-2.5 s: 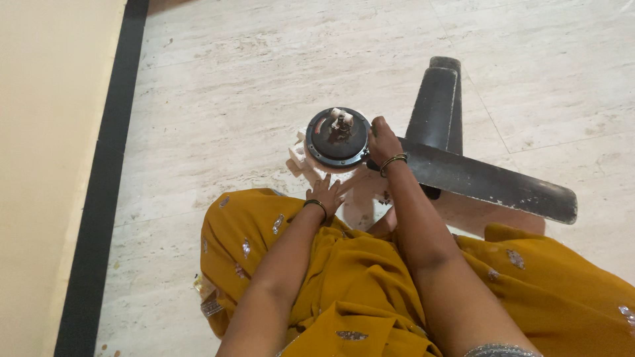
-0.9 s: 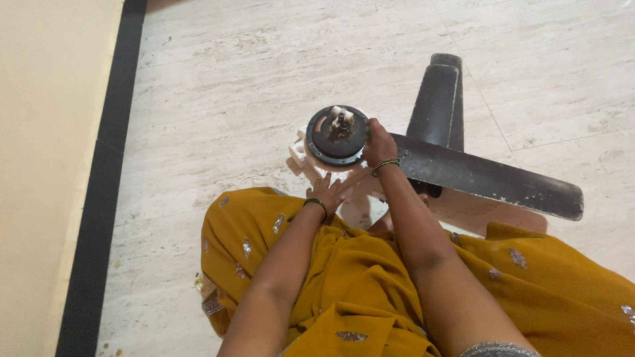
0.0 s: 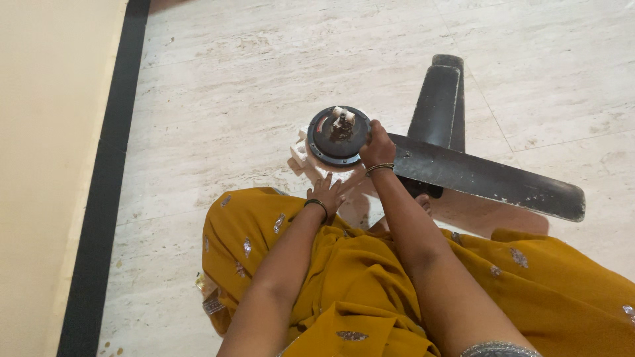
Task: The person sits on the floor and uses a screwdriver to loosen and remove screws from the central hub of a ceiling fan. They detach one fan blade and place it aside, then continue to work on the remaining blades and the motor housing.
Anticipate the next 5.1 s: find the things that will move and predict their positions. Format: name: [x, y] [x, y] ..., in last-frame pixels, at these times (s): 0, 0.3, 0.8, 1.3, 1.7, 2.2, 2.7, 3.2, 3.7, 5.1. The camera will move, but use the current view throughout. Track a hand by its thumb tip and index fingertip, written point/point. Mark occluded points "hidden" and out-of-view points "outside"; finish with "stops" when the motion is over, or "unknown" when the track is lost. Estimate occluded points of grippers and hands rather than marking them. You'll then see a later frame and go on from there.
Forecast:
green-handled screwdriver: hidden [385, 130] [403, 103] [392, 110] [384, 115] [374, 121] [378, 127] [373, 127] stops
left hand: [343, 199]/[339, 180] [343, 197]/[339, 180] [343, 196]/[339, 178] [336, 201]/[334, 181] [331, 193]/[327, 176] stops
right hand: [371, 137]/[371, 123] [379, 129]/[387, 120] [397, 105]/[398, 92] [374, 292]/[369, 285] [408, 259]/[404, 244] [371, 108]/[375, 99] [379, 121]/[383, 113] [373, 121]/[376, 113] [376, 121]/[378, 112] [373, 126]/[383, 119]

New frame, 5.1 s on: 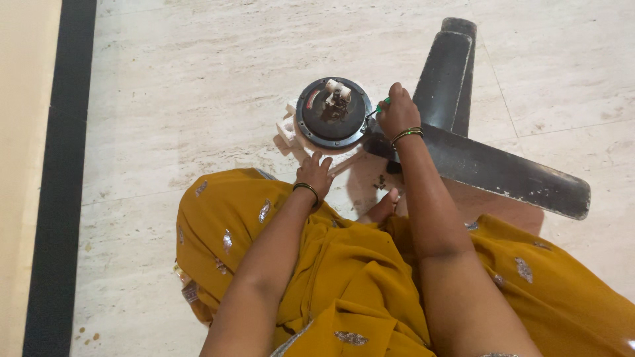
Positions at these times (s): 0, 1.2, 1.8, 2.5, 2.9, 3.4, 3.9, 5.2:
right hand: [382, 104]/[393, 97] [379, 104]/[378, 100] [377, 105]/[376, 98] [382, 111]/[376, 104] [384, 110]/[382, 97] [374, 103]/[386, 93] [381, 109]/[380, 101] [378, 96]/[383, 88]

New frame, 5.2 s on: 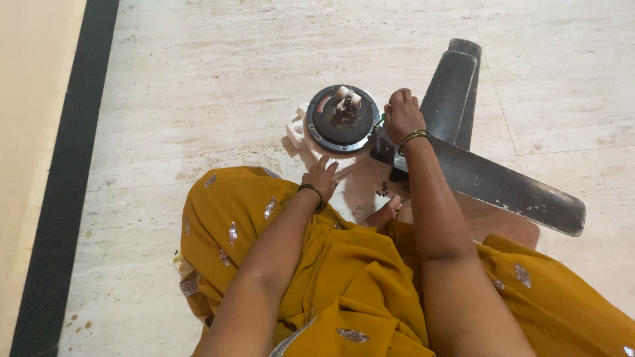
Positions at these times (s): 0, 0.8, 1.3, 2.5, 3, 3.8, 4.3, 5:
round black fan motor with attached blade: [342, 119] [342, 119] [342, 119] [342, 119] [342, 119] [344, 121] [346, 116] [336, 104]
white foam block: [307, 143] [307, 143] [307, 143] [307, 143] [307, 143] [326, 165] [332, 159] [336, 147]
left hand: [337, 182]/[336, 164] [337, 182]/[337, 163] [339, 182]/[337, 163] [332, 180]/[332, 155] [332, 180]/[330, 154] [315, 150]/[316, 142] [304, 136]/[297, 121] [318, 150]/[299, 147]
right hand: [386, 105]/[392, 98] [385, 111]/[390, 110] [389, 114]/[388, 110] [381, 166]/[389, 171] [364, 177]/[370, 176] [352, 161]/[362, 182] [352, 158]/[359, 178] [368, 135]/[379, 108]

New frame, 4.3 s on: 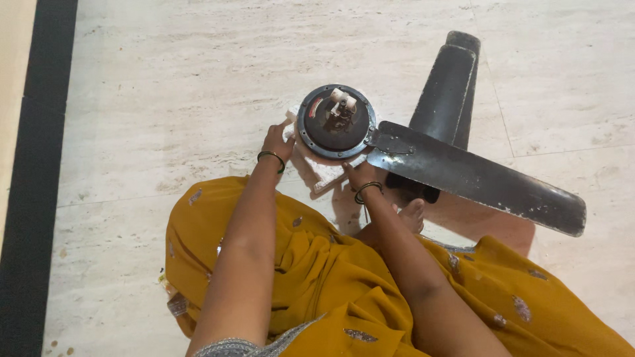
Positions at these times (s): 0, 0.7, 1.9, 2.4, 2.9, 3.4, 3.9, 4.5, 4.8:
green-handled screwdriver: hidden hidden hidden hidden hidden [390, 159] [417, 168] [451, 179] [442, 175]
round black fan motor with attached blade: [336, 122] [326, 110] [328, 117] [328, 133] [335, 128] [329, 123] [342, 121] stops
white foam block: [322, 167] [328, 151] [336, 141] [350, 152] [352, 141] [347, 137] [340, 168] stops
black fan blade: [440, 101] [440, 101] [440, 101] [440, 101] [440, 101] [440, 101] [424, 120] [436, 128] [463, 121]
left hand: [293, 139]/[286, 124] [308, 154]/[289, 151] [296, 146]/[289, 137] [335, 181]/[305, 173] [349, 180]/[315, 168] [350, 187]/[323, 164] [351, 190]/[329, 166] [348, 187]/[327, 162] [357, 176]/[352, 171]
right hand: [343, 162]/[351, 182] [359, 138]/[370, 110] [368, 149]/[377, 134] [375, 135]/[372, 116] [380, 125]/[391, 126] [374, 132]/[382, 114] [420, 158]/[440, 163] [436, 151]/[442, 159] [452, 137]/[448, 147]

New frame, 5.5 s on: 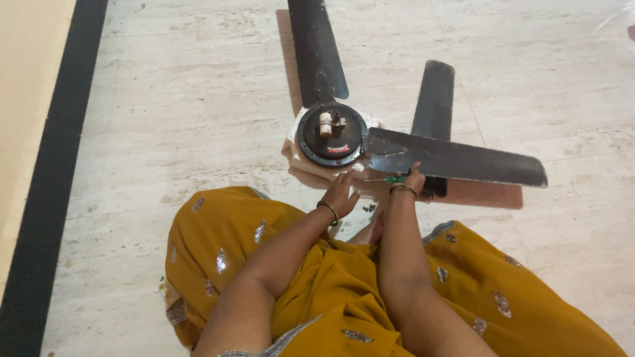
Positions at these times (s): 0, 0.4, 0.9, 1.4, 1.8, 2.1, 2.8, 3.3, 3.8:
green-handled screwdriver: [391, 179] [381, 191] [384, 200] hidden hidden hidden hidden hidden [458, 220]
black fan blade: [455, 160] [439, 174] [439, 172] [451, 161] stops
left hand: [358, 193]/[352, 171] [360, 190]/[356, 164] [351, 195]/[347, 170] [350, 201]/[353, 189] [356, 221]/[367, 210] [358, 224]/[364, 216] [345, 209]/[344, 203] [373, 206]/[387, 194] [380, 211]/[391, 204]
right hand: [422, 157]/[414, 162] [407, 165]/[398, 174] [404, 163]/[393, 171] [392, 197]/[393, 194] [381, 206]/[384, 200] [385, 207]/[384, 200] [417, 206]/[420, 206] [426, 214]/[429, 212] [417, 212]/[419, 209]

